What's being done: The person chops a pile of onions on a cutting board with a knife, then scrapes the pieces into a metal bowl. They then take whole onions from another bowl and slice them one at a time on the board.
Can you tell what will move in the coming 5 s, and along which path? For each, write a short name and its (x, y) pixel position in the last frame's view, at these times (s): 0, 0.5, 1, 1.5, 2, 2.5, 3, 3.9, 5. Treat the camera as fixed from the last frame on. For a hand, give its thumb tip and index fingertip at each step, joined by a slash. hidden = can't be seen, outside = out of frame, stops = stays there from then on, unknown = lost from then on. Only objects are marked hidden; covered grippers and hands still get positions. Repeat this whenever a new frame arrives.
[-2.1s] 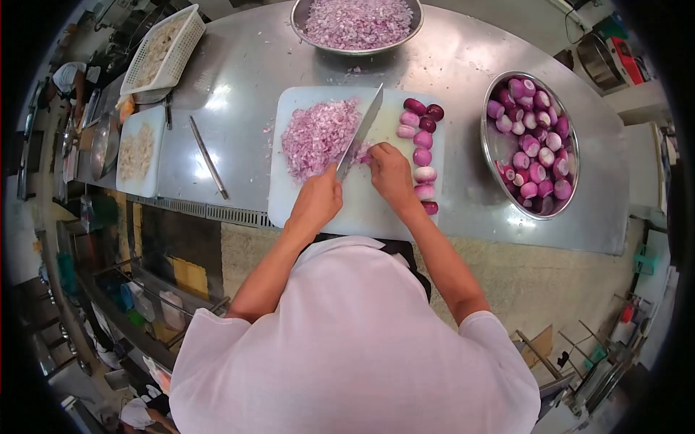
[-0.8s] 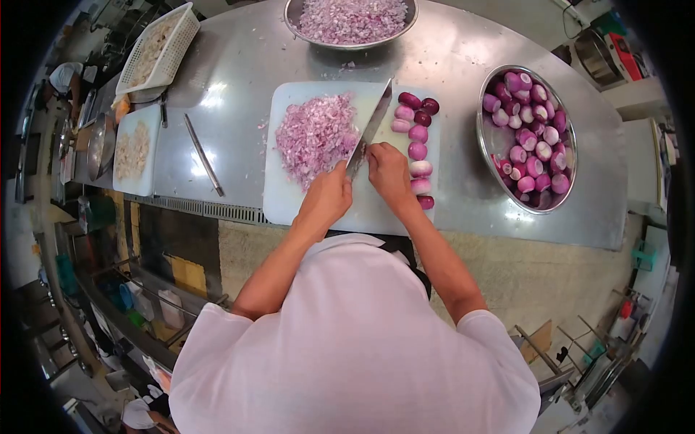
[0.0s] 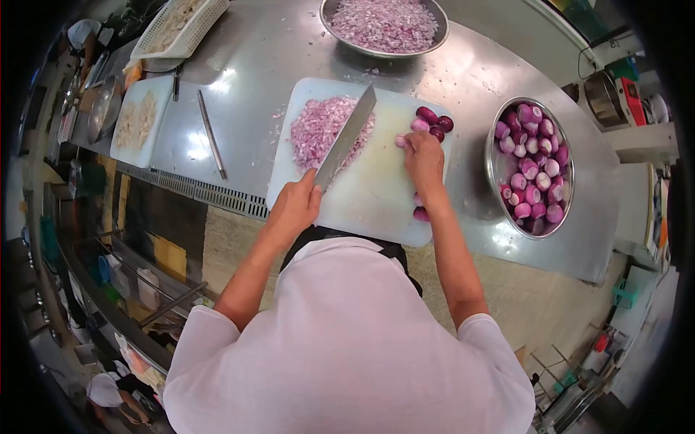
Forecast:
chef's knife: (345, 138) (365, 149) (367, 158) (367, 161) (369, 163) (359, 156) (365, 160) (360, 165) (374, 169)
pale pink onion half: (402, 141) (364, 151) (390, 148) (397, 145) (399, 147) (393, 145) (394, 146) (394, 150) hidden
left hand: (319, 187)/(315, 174) (331, 190)/(330, 182) (323, 204)/(329, 186) (321, 200)/(324, 190) (321, 204)/(326, 193) (315, 199)/(319, 187) (324, 202)/(327, 187) (319, 206)/(323, 193) (326, 209)/(332, 195)
right hand: (413, 142)/(408, 136) (385, 146)/(381, 141) (387, 154)/(384, 148) (389, 154)/(387, 149) (389, 156)/(388, 152) (388, 156)/(386, 151) (389, 152)/(386, 149) (387, 157)/(385, 153) (419, 152)/(418, 147)

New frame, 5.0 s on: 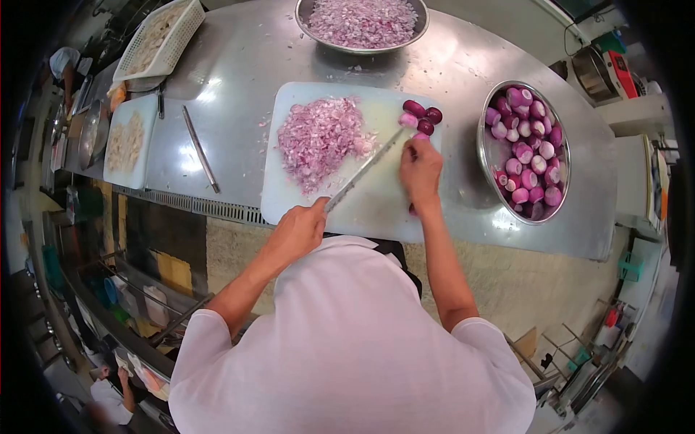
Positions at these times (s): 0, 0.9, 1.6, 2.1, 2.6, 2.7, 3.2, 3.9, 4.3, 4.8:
chef's knife: (364, 169) (350, 151) (351, 158) (355, 160) (357, 164) (358, 165) (351, 157) (354, 163) (345, 159) (356, 167)
pink onion half: (408, 120) (362, 152) (366, 154) (370, 154) stops
left hand: (320, 215)/(325, 200) (316, 200)/(316, 188) (314, 207)/(316, 192) (313, 207)/(316, 194) (316, 207)/(321, 194) (316, 206)/(320, 194) (311, 203)/(314, 187) (317, 206)/(317, 192) (312, 210)/(314, 194) (317, 215)/(321, 198)
right hand: (409, 147)/(407, 142) (370, 156)/(364, 146) (371, 156)/(367, 148) (373, 157)/(371, 151) (376, 157)/(375, 153) (374, 157)/(374, 154) (374, 154)/(372, 148) (376, 153)/(373, 149) (376, 157)/(373, 153) (378, 157)/(376, 154)

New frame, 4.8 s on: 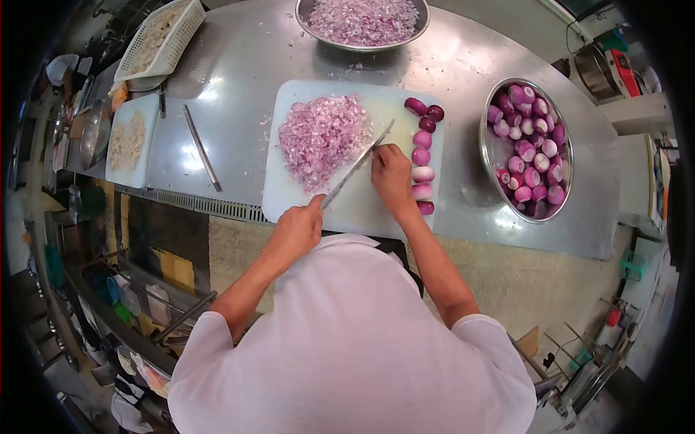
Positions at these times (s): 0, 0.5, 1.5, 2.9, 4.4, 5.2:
chef's knife: (357, 165) (359, 169) (336, 148) (355, 161) (364, 164) (367, 168)
dark purple onion half: (416, 106) (416, 106) (373, 146) (372, 152) (379, 158) (381, 157)
left hand: (318, 214)/(323, 196) (318, 210)/(324, 194) (305, 199)/(306, 187) (317, 208)/(317, 196) (318, 213)/(324, 194) (320, 212)/(326, 196)
right hand: (380, 155)/(378, 152) (382, 155)/(380, 153) (380, 148)/(376, 137) (380, 154)/(379, 150) (386, 158)/(385, 154) (388, 156)/(386, 152)

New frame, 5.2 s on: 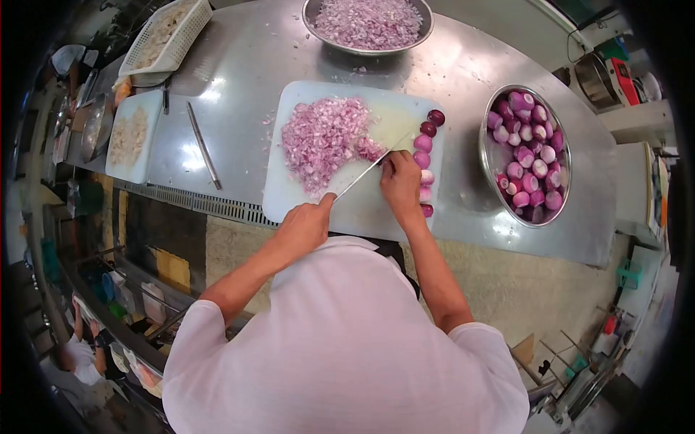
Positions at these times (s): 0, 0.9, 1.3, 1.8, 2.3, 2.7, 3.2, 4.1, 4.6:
chef's knife: (368, 169) (356, 159) (361, 167) (362, 172) (361, 169) (356, 168) (362, 170) (372, 171) (368, 188)
dark purple onion half: (427, 209) (427, 209) (427, 209) (427, 209) (427, 209) (427, 209) (427, 209) (427, 209) (398, 217)
right hand: (389, 158)/(387, 154) (388, 161)/(385, 154) (386, 160)/(386, 157) (389, 162)/(388, 158) (391, 169)/(388, 163) (388, 160)/(387, 155) (391, 159)/(390, 156) (437, 183)/(436, 176) (404, 225)/(405, 212)

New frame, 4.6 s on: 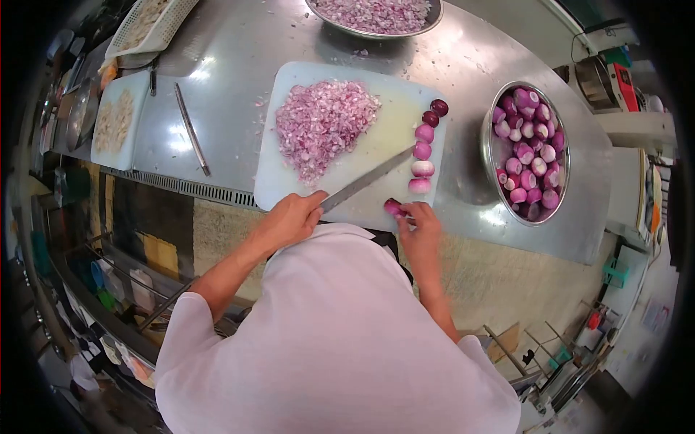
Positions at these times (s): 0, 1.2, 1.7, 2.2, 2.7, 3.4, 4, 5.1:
chef's knife: (367, 178) (375, 120) (380, 115) (382, 114) (386, 116) (383, 115) (389, 119) (386, 123)
dark purple onion half: (394, 207) (367, 150) (370, 150) (372, 150) (375, 153) (370, 151) (373, 153) (376, 153)
left hand: (320, 208)/(324, 197) (346, 161)/(340, 155) (350, 157)/(345, 151) (352, 162)/(349, 151) (358, 161)/(354, 155) (347, 160)/(347, 148) (356, 159)/(356, 147) (349, 165)/(349, 151)
right hand: (401, 216)/(404, 204) (373, 152)/(369, 142) (375, 151)/(372, 145) (376, 150)/(375, 145) stops

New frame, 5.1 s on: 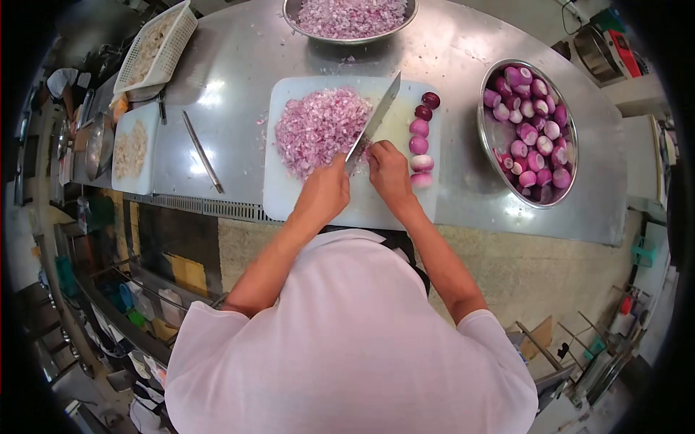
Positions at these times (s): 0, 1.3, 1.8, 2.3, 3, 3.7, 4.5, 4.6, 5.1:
chef's knife: (374, 123) (382, 120) (364, 151) (356, 127) (362, 120) (367, 116) stops
pink onion half: (421, 179) (421, 179) (399, 187) (359, 152) (361, 150) stops
left hand: (344, 168)/(343, 155) (357, 166)/(351, 154) (331, 198)/(331, 185) (329, 172)/(328, 160) (336, 172)/(332, 163) (343, 165)/(342, 157) (349, 168)/(345, 155) (350, 166)/(346, 153) (339, 170)/(339, 154)
right hand: (373, 152)/(371, 149) (442, 169)/(441, 162) (405, 193)/(405, 180) (367, 150)/(365, 143) (367, 150)/(363, 143) (371, 152)/(367, 145) stops

